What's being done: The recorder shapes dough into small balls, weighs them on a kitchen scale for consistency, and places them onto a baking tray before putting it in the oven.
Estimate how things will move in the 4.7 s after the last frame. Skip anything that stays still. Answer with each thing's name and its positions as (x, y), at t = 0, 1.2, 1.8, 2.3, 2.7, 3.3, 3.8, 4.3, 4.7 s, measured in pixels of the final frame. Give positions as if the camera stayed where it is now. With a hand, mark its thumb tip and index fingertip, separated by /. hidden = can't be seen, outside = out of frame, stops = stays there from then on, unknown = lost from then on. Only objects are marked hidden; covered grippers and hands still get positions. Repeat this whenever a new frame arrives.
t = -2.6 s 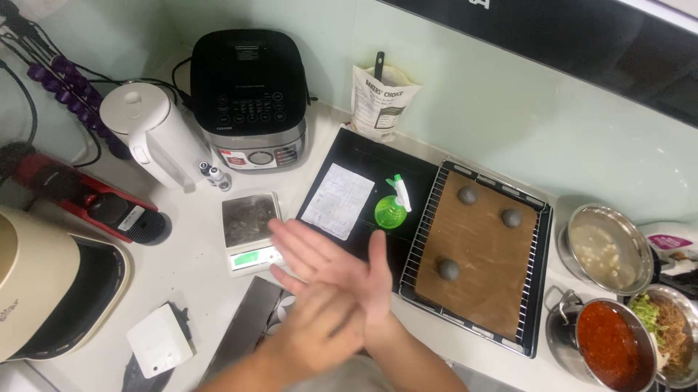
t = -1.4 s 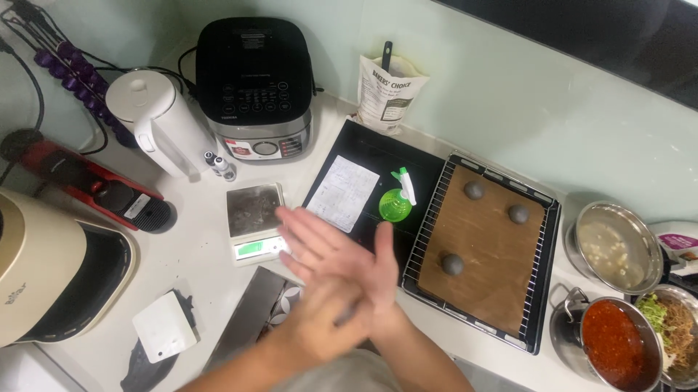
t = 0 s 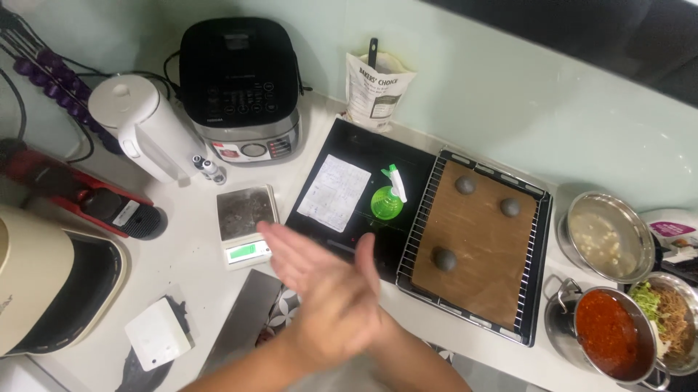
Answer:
dark gray dough ball: (347, 306) (355, 307) (349, 297) (335, 284) (357, 309) (370, 304) (360, 273) (353, 288) (352, 271)
left hand: (372, 314)/(366, 300) (374, 308)/(372, 293) (368, 303)/(365, 288) (375, 316)/(369, 304) (378, 312)/(373, 299) (392, 309)/(389, 296) (385, 299)/(384, 281) (381, 303)/(377, 285) (385, 292)/(381, 273)
right hand: (379, 225)/(276, 226) (390, 226)/(286, 226) (389, 222)/(291, 220) (391, 225)/(289, 224) (397, 228)/(291, 224) (405, 218)/(300, 218) (421, 225)/(317, 216) (410, 225)/(313, 217) (404, 222)/(309, 218)

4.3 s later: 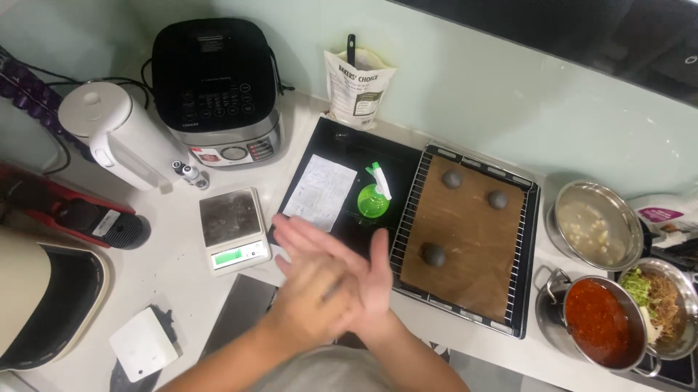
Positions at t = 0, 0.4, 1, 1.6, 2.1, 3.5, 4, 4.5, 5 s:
dark gray dough ball: (330, 290) (329, 273) (356, 277) (376, 286) (377, 262) (373, 273) (379, 269) (401, 275) (468, 272)
left hand: (361, 304)/(355, 286) (364, 293)/(359, 274) (381, 296)/(377, 281) (391, 290)/(391, 273) (407, 307)/(408, 286) (397, 289)/(396, 268) (376, 301)/(378, 241) (399, 295)/(409, 262) (465, 290)/(470, 267)
right hand: (387, 224)/(289, 220) (381, 221)/(284, 221) (393, 213)/(296, 209) (407, 219)/(314, 212) (432, 218)/(333, 208) (420, 217)/(328, 213) (411, 214)/(329, 214) (451, 232)/(375, 223) (570, 327)/(530, 285)

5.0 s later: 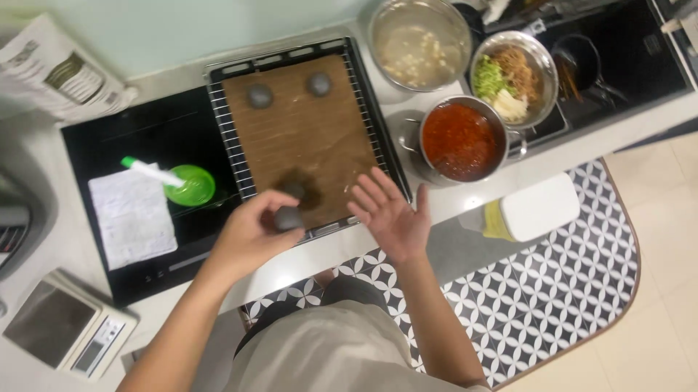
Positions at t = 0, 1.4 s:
dark gray dough ball: (287, 219) (223, 277)
left hand: (300, 234)/(294, 206) outside
right hand: (423, 183)/(370, 170) (17, 369)/outside

